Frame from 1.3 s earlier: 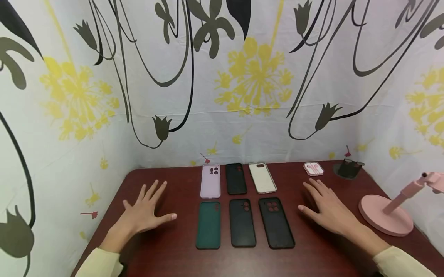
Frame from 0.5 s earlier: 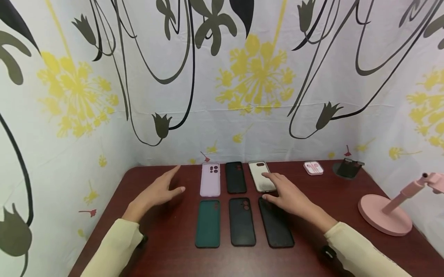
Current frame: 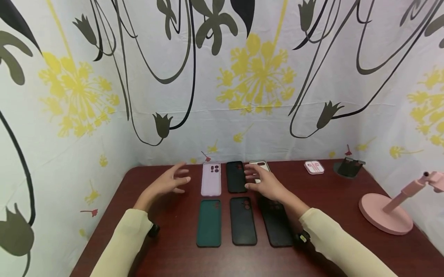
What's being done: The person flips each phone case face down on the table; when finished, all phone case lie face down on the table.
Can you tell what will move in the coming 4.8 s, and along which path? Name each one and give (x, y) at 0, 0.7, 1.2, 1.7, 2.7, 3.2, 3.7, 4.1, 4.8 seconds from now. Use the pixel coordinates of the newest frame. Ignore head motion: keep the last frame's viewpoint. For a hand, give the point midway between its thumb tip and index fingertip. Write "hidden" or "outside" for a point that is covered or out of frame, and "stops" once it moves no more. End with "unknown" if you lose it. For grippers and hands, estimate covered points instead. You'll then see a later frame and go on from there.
left hand: (192, 171) (203, 166) (207, 163) (206, 162) (202, 159) (207, 158) (214, 159) (214, 160) (208, 158)
right hand: (249, 176) (228, 173) (221, 174) (218, 174) (214, 172) (213, 170) (212, 167) (215, 167) (222, 166)

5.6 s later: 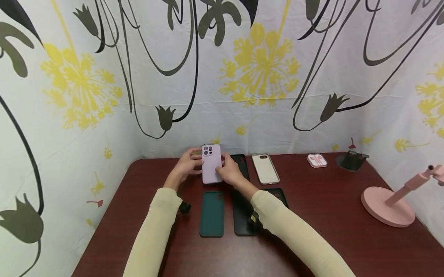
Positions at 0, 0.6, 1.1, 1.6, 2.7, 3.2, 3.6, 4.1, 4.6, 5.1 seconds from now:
left hand: (207, 154) (206, 159) (208, 163) (207, 164) (229, 155) (235, 155) (236, 154) (235, 152) stops
right hand: (222, 161) (220, 168) (223, 172) (222, 173) (246, 159) (246, 166) (244, 166) (245, 164) (245, 163) (243, 161)

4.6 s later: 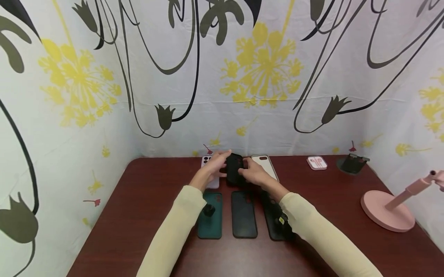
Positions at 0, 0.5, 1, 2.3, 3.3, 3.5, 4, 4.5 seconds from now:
left hand: (232, 152) (233, 152) (236, 152) (244, 159) (237, 157) (235, 159) stops

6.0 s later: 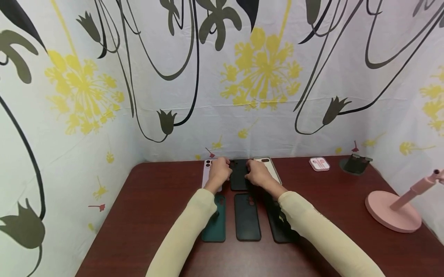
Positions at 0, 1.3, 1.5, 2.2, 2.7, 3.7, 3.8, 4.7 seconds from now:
left hand: (233, 165) (262, 157) (264, 159) (261, 158) (264, 157) (261, 152) (263, 152) (266, 150)
right hand: (250, 170) (273, 163) (274, 164) (274, 164) (274, 161) stops

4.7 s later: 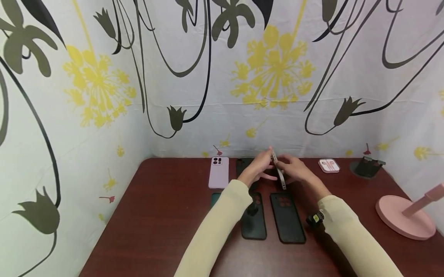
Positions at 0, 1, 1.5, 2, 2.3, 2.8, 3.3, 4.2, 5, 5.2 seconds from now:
left hand: (275, 149) (277, 153) (271, 151) (273, 155) (274, 159) (273, 160) (271, 162) (272, 171) (271, 163) (274, 165)
right hand: (280, 159) (284, 161) (288, 162) (289, 163) (289, 165) stops

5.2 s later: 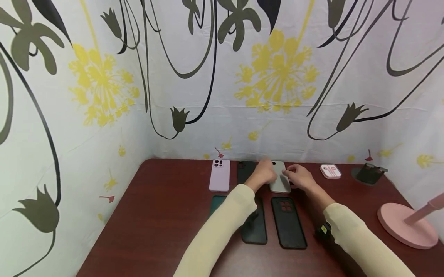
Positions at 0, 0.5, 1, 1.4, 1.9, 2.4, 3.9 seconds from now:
left hand: (276, 168) (280, 172) (282, 194) (286, 204) (288, 208) (288, 208) (298, 212)
right hand: (290, 171) (298, 180) (304, 195) (305, 206) (303, 209) (305, 211) (310, 203)

